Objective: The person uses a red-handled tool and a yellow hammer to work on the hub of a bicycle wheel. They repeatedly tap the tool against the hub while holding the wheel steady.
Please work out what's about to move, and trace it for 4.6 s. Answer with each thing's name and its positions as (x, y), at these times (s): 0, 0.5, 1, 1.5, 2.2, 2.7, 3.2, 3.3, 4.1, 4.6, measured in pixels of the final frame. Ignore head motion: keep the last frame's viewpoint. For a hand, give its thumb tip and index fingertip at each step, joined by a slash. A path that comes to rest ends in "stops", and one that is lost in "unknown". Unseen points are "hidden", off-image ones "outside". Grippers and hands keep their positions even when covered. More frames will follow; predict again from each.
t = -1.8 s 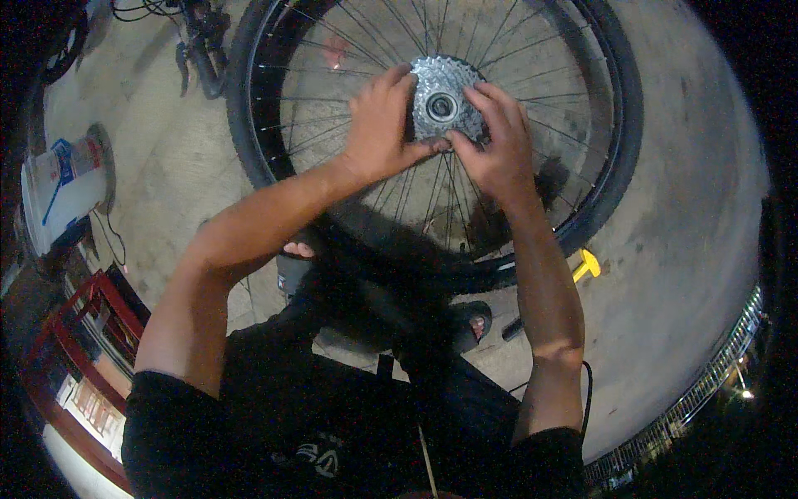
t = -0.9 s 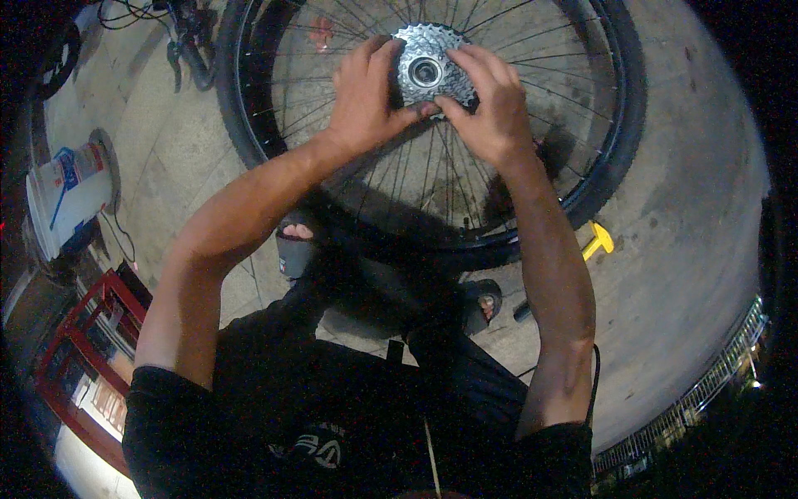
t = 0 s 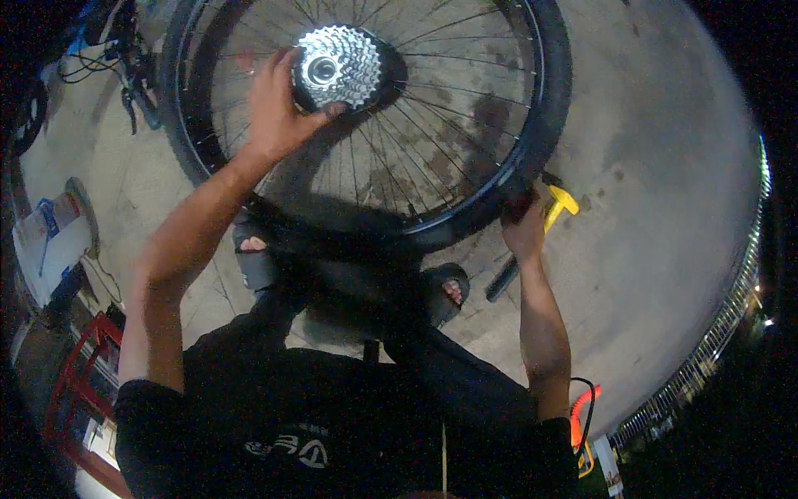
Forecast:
bicycle wheel with silver cassette: (349, 75) (332, 70) stops
red-handled screwdriver: (564, 200) (615, 188) (434, 165) (436, 123) (412, 103) (415, 111) (420, 114) (417, 112) (414, 84) (409, 70)
yellow hammer: (549, 222) (549, 222) (549, 222) (549, 222) (549, 222) (549, 222) (527, 237) (529, 237) (532, 235) (639, 218)
left hand: (337, 105)/(297, 50) (329, 111)/(293, 56) (423, 169)/(456, 114) (464, 159)/(498, 100) (461, 128)/(487, 101) (454, 132)/(481, 111) (445, 146)/(473, 106) (448, 142)/(467, 102) (456, 117)/(454, 77) (440, 91)/(429, 54)
right hand: (509, 207)/(528, 184) (586, 208)/(603, 193) (489, 195)/(513, 121) (592, 196)/(604, 178) (581, 197)/(592, 179) (575, 222)/(580, 215) (538, 230)/(547, 229) (537, 230)/(550, 228) (539, 230)/(549, 230) (621, 213)/(618, 198)

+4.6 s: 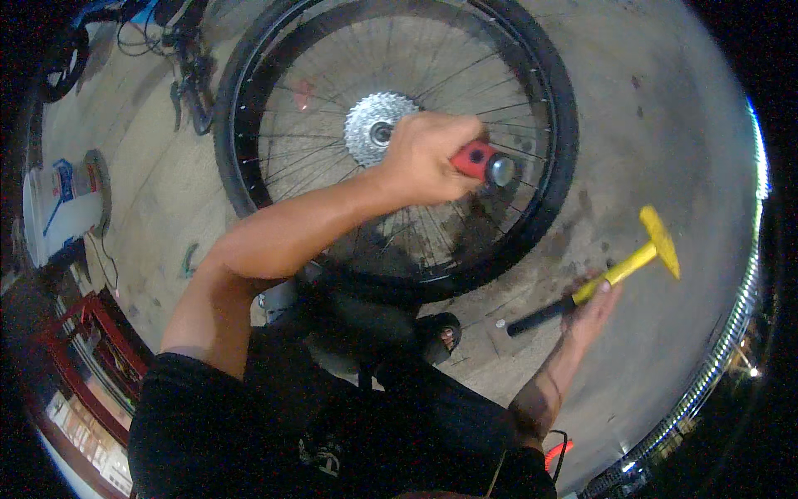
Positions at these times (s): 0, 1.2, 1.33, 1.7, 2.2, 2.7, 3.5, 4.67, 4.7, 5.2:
red-handled screwdriver: (459, 155) (465, 155) (466, 158) (463, 165) (466, 148) (449, 147) (467, 140) (464, 143) (462, 146) (470, 151)
yellow hammer: (601, 283) (599, 304) (596, 309) (587, 304) (550, 263) (592, 293) (567, 345) (589, 395) (587, 395) (569, 400)
left hand: (478, 175)/(477, 145) (484, 170)/(479, 149) (488, 173)/(481, 155) (479, 183)/(473, 162) (489, 166)/(480, 143) (474, 162)/(471, 139) (489, 162)/(480, 137) (479, 154)/(473, 135) (480, 156)/(473, 138) (489, 164)/(481, 147)
right hand: (602, 281)/(601, 268) (564, 314)/(540, 292) (565, 313)/(543, 287) (553, 306)/(538, 285) (521, 284)/(516, 269) (570, 307)/(543, 299) (553, 317)/(538, 292) (583, 309)/(556, 301) (582, 308)/(556, 301) (581, 315)/(553, 308)

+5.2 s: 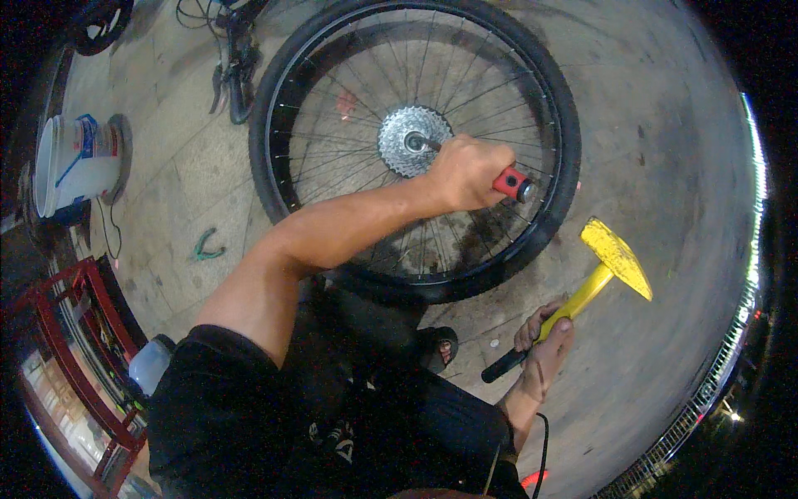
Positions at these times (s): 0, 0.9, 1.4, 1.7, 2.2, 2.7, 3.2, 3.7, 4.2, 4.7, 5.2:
red-handled screwdriver: (487, 172) (487, 163) (487, 166) (485, 158) (498, 190) (505, 187) (509, 197) (511, 204) (516, 193) (511, 196) (502, 187)
yellow hammer: (577, 301) (576, 279) (552, 264) (583, 311) (570, 314) (571, 316) (572, 316) (570, 318) (573, 315) (574, 308) (670, 424)
left hand: (501, 185)/(497, 170) (503, 179)/(501, 158) (499, 172)/(497, 152) (499, 173)/(496, 151) (517, 210)/(512, 188) (526, 208)/(523, 184) (532, 219)/(527, 193) (534, 225)/(537, 197) (538, 215)/(536, 192) (524, 212)/(525, 192) (511, 197)/(512, 178)
right hand: (570, 316)/(545, 313) (556, 292)/(539, 279) (620, 343)/(614, 312) (574, 322)/(554, 318) (567, 325)/(544, 321) (567, 326)/(547, 323) (567, 323)/(549, 320) (567, 318)/(553, 317) (563, 319)/(550, 317) (569, 320)/(550, 314) (663, 407)/(656, 374)

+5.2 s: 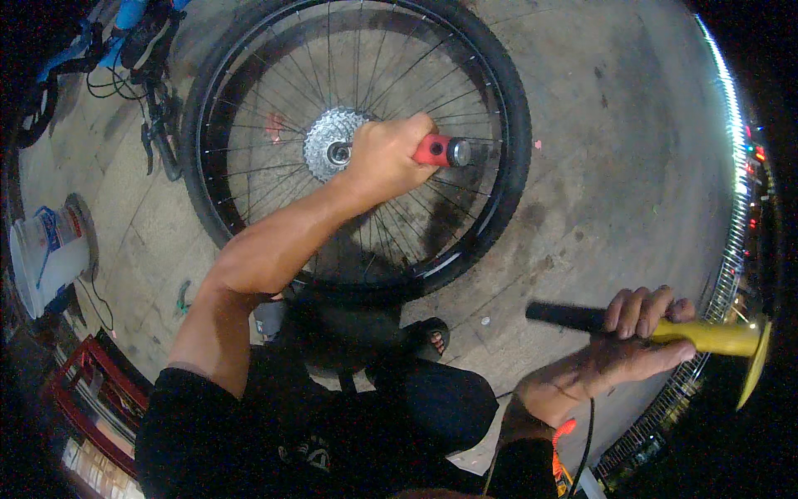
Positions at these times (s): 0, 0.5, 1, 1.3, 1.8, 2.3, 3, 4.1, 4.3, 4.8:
red-handled screwdriver: (418, 150) (382, 127) (438, 178) (447, 173) (472, 166) (358, 169) (194, 183) (310, 187) (318, 195) (328, 205)
yellow hammer: (673, 333) (504, 208) (588, 278) (589, 270) (585, 271) (543, 233) (515, 234) (556, 251) (563, 237) (560, 232)
left hand: (430, 157)/(424, 138) (417, 141)/(401, 127) (450, 195)/(450, 164) (466, 193)/(467, 158) (495, 182)/(489, 145) (349, 183)/(342, 152) (210, 195)/(193, 195) (321, 202)/(318, 166) (322, 211)/(317, 160) (333, 218)/(324, 166)
right hand: (659, 317)/(639, 284) (541, 256)/(523, 250) (589, 287)/(560, 286) (584, 285)/(556, 284) (583, 283)/(557, 283) (519, 222)/(524, 228) (495, 223)/(498, 215) (539, 241)/(541, 241) (548, 222)/(548, 226) (541, 218)/(542, 222)

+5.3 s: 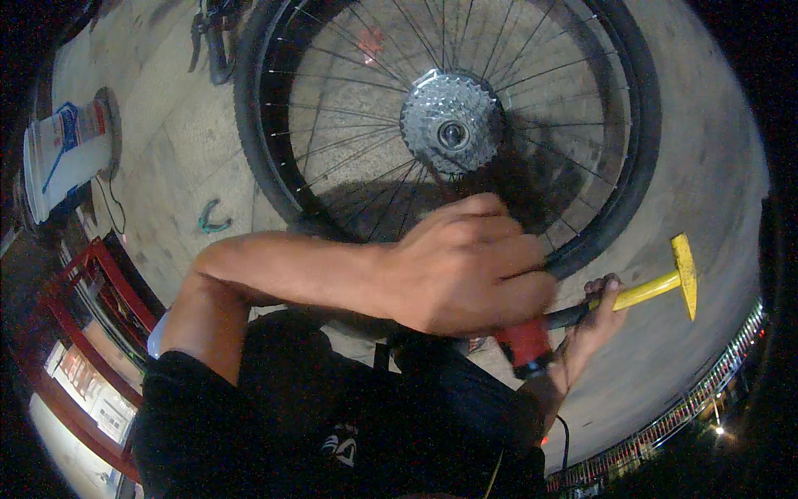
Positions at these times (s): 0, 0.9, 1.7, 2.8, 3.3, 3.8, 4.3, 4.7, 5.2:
red-handled screwdriver: (499, 297) (566, 215) (549, 184) (536, 172) (573, 205) (572, 176) (568, 175) (555, 174) (544, 153)
yellow hammer: (627, 298) (627, 299) (640, 306) (645, 320) (679, 386) (679, 385) (671, 350) (626, 304) (699, 374)
left hand: (505, 311)/(527, 287) (586, 234)/(575, 206) (559, 210)/(563, 173) (550, 177)/(550, 151) (586, 223)/(596, 197) (587, 205)/(590, 170) (578, 207)/(579, 170) (564, 190)/(568, 157) (558, 177)/(557, 150)
right hand: (610, 280)/(609, 280) (609, 281)/(607, 289) (620, 341)/(615, 297) (633, 350)/(621, 323) (680, 408)/(665, 369) (676, 406)/(662, 364) (655, 382)/(637, 331) (622, 352)/(611, 319) (670, 402)/(664, 359)

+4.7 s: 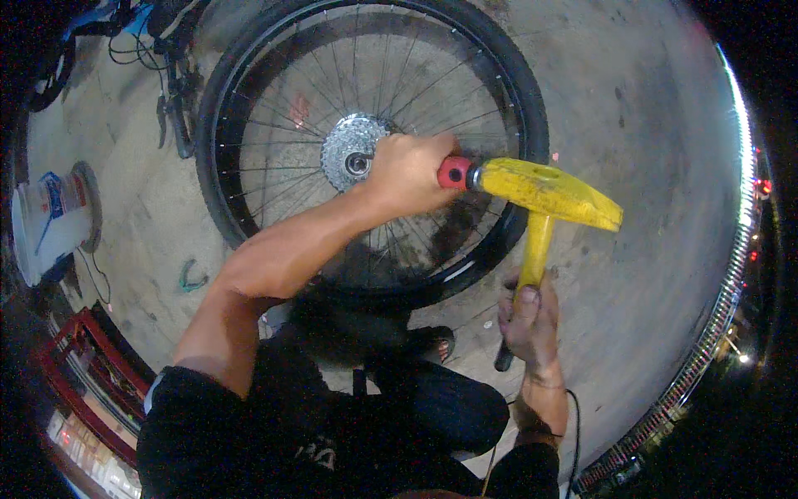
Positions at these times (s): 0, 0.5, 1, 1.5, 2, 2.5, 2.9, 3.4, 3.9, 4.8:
red-handled screwdriver: (441, 171) (429, 158) (447, 168) (452, 181) (451, 179) (449, 165) (436, 166) (442, 158) (435, 151) (454, 164)
yellow hammer: (536, 249) (646, 280) (647, 319) (616, 303) (611, 295) (595, 267) (617, 259) (639, 309) (634, 259) (619, 282)
left hand: (454, 181)/(447, 154) (447, 173)/(438, 152) (455, 173)/(447, 152) (454, 195)/(458, 173) (469, 197)/(463, 170) (463, 187)/(457, 155) (455, 183)/(451, 152) (460, 170)/(450, 149) (458, 169)/(448, 146) (474, 182)/(465, 157)
right hand: (546, 288)/(532, 270) (624, 316)/(603, 285) (580, 316)/(576, 293) (614, 320)/(588, 302) (605, 319)/(579, 298) (579, 307)/(564, 263) (606, 308)/(584, 263) (580, 306)/(581, 278) (588, 269)/(568, 261) (598, 299)/(605, 264)

